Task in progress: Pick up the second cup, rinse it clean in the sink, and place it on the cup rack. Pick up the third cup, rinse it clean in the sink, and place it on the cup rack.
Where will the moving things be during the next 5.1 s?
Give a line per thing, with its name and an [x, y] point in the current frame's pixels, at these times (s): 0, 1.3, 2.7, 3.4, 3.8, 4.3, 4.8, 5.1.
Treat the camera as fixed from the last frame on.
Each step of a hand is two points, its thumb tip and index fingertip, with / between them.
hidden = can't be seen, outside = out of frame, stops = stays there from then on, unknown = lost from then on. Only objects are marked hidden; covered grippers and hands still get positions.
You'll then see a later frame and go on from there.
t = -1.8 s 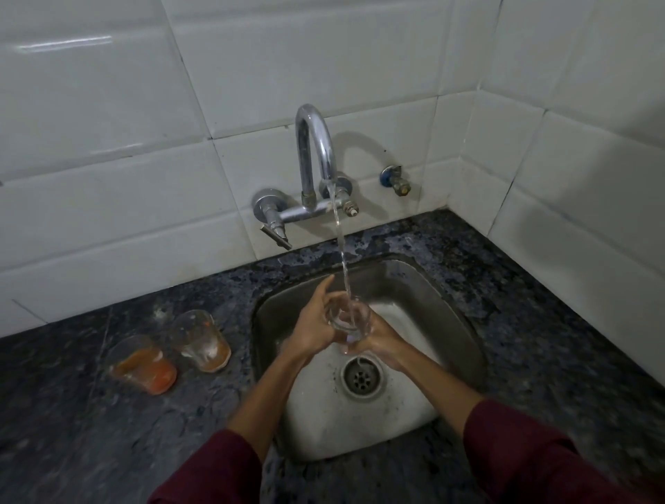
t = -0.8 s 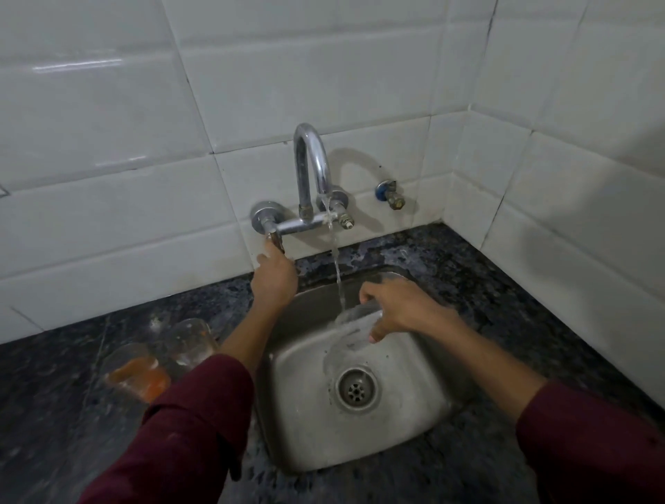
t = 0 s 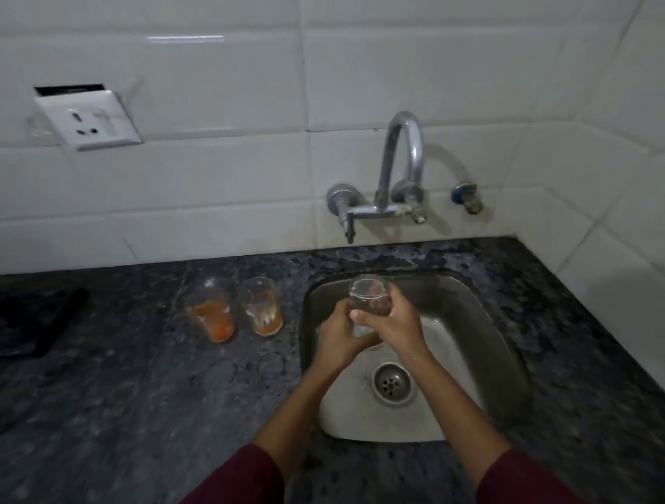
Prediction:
clear glass cup: [370, 307] outside outside hidden hidden hidden hidden hidden
clear glass cup: [262, 307] hidden [268, 309] [336, 297] [326, 300] [343, 305] [388, 309] [379, 277]
left hand: [384, 334]/[361, 305] [36, 387]/outside [281, 309]/[259, 284] [350, 285]/[333, 268] [347, 303]/[335, 276] [362, 312]/[350, 285] [413, 308]/[403, 278] [379, 275]/[369, 267]
right hand: [351, 316]/[366, 292] outside [348, 291]/[341, 273] [363, 232]/[372, 220] [357, 220]/[357, 210] [356, 245]/[361, 235] [399, 291]/[394, 295] [401, 249]/[390, 257]

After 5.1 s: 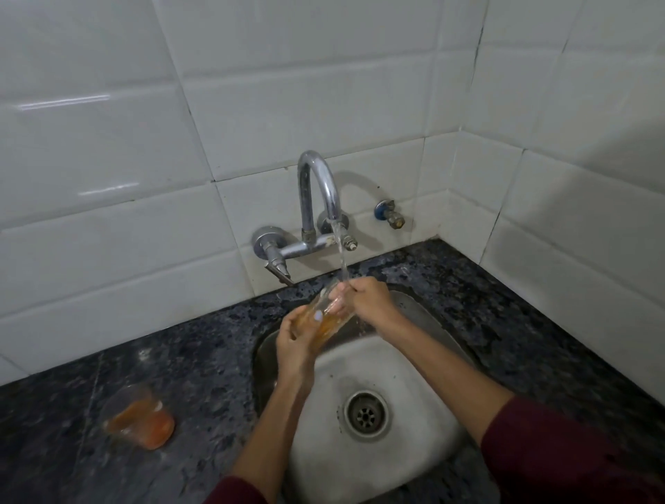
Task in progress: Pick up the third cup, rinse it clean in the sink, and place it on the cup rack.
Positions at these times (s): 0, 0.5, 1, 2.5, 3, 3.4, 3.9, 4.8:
clear glass cup: [323, 317] [330, 327] [322, 335] [332, 336] [329, 338] [339, 359] [345, 379] [345, 341]
left hand: [322, 316]/[311, 308] [316, 315]/[315, 312] [309, 313]/[316, 314] [316, 317]/[329, 322] [316, 318]/[324, 322] [325, 343]/[336, 353] [345, 350]/[372, 380] [368, 346]/[341, 332]
right hand: [338, 284]/[329, 294] [326, 315]/[324, 317] [318, 334]/[309, 329] [344, 353]/[320, 347] [336, 356]/[314, 343] [347, 358]/[342, 353] [347, 349]/[345, 353] [356, 323]/[341, 331]

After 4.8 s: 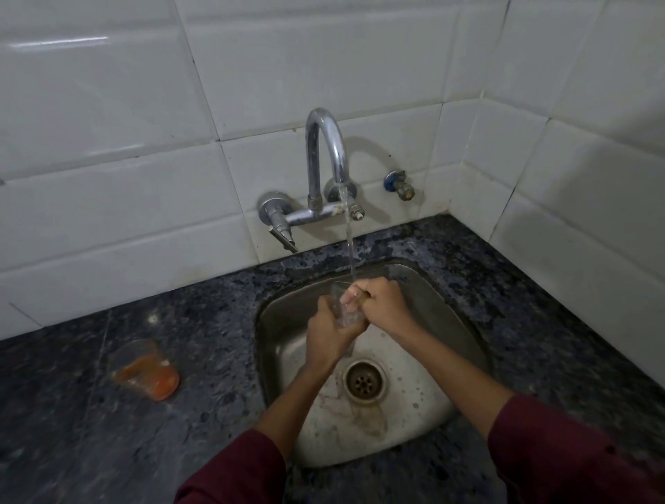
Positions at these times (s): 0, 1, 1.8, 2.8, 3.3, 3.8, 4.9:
left hand: [369, 315]/[343, 301] [369, 319]/[366, 307] [376, 319]/[351, 292] [340, 294]/[341, 297] [332, 281]/[337, 287] [327, 278]/[341, 279] [301, 272]/[282, 264]
right hand: [358, 292]/[343, 299] [362, 283]/[354, 297] [363, 285]/[356, 299] [336, 347]/[359, 287] [347, 329]/[346, 275] [340, 331]/[335, 278] [342, 342]/[341, 302]

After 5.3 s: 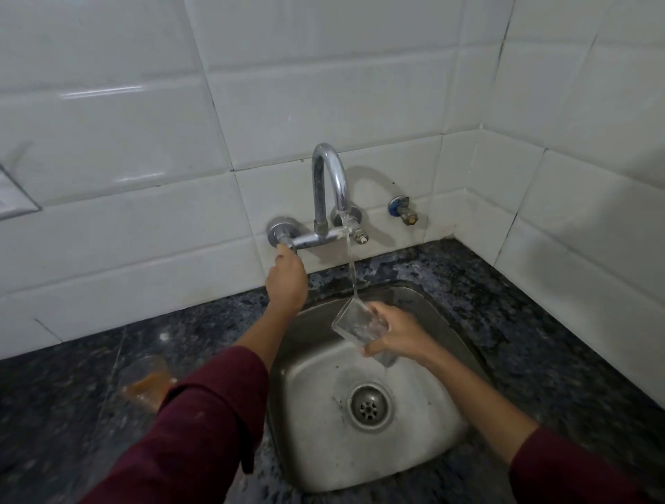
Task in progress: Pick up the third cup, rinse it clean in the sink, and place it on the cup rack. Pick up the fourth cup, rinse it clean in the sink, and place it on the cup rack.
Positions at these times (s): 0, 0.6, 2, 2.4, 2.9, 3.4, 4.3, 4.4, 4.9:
clear glass cup: [364, 330] [359, 337] outside outside outside outside hidden hidden hidden
clear glass cup: [149, 382] [149, 382] [149, 382] [149, 382] [149, 382] [198, 359] [297, 347] [319, 342] [331, 325]
left hand: [292, 255]/[284, 253] [378, 370]/[354, 320] outside outside [111, 432]/[96, 396] [217, 364]/[190, 347] [323, 350]/[300, 324] [338, 351]/[323, 320] [325, 308]/[325, 313]
right hand: [359, 353]/[360, 308] [362, 354]/[346, 299] outside outside [12, 391]/[22, 357] [277, 285]/[286, 271] [305, 319]/[298, 317] [320, 338]/[319, 334] [337, 314]/[331, 312]

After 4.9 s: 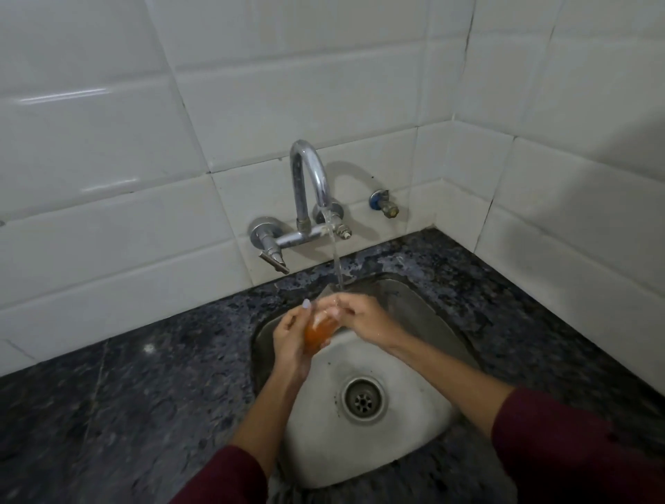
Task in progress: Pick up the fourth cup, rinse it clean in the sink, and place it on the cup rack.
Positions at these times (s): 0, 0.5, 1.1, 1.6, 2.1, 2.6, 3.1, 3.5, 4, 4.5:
clear glass cup: [321, 322] [317, 320] [318, 315] [323, 313] [325, 329] [332, 357] [334, 379] [333, 375] [331, 316] [337, 323]
left hand: [314, 305]/[315, 310] [302, 305]/[315, 313] [304, 300]/[310, 300] [306, 299]/[313, 300] [311, 312]/[319, 313] [326, 321]/[355, 355] [338, 349]/[360, 380] [333, 341]/[356, 373] [360, 324]/[332, 309] [356, 333]/[327, 302]
right hand: [327, 310]/[320, 308] [330, 331]/[324, 329] [321, 310]/[314, 315] [319, 312]/[312, 312] [328, 338]/[316, 332] [338, 340]/[331, 341] [340, 353]/[336, 357] [342, 344]/[334, 349] [337, 305]/[331, 314] [339, 312]/[333, 319]

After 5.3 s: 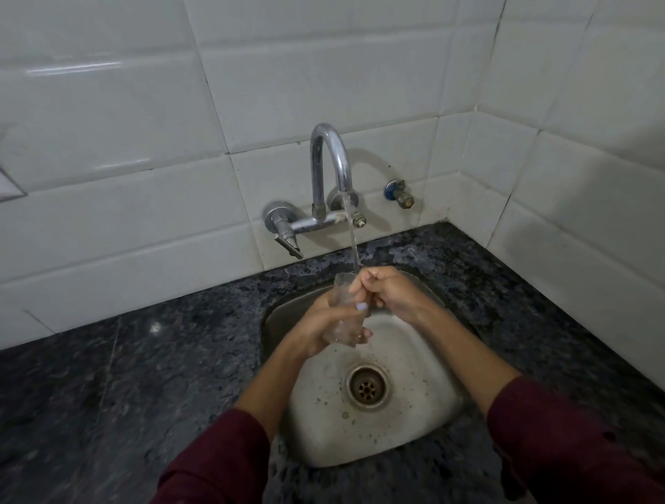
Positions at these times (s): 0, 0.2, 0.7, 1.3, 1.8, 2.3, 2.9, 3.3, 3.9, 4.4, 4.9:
clear glass cup: [348, 310] [348, 318] [348, 313] [352, 337] [350, 316] [354, 306] [350, 301] [354, 310] [372, 305] [361, 319] [327, 328]
left hand: [368, 310]/[365, 294] [369, 319]/[353, 297] [368, 302]/[363, 294] [348, 304]/[377, 334] [347, 292]/[353, 303] [356, 282]/[354, 297] [356, 288]/[354, 286] [371, 322]/[345, 269] [297, 243]/[281, 239] [368, 352]/[350, 301] [340, 358]/[318, 326]
right hand: [358, 278]/[352, 291] [353, 290]/[348, 301] [356, 282]/[352, 296] [354, 309]/[351, 319] [344, 343]/[347, 278] [354, 335]/[349, 268] [337, 325]/[352, 269] [339, 329]/[340, 301] [381, 329]/[379, 286] [358, 336]/[347, 278] [312, 335]/[325, 304]

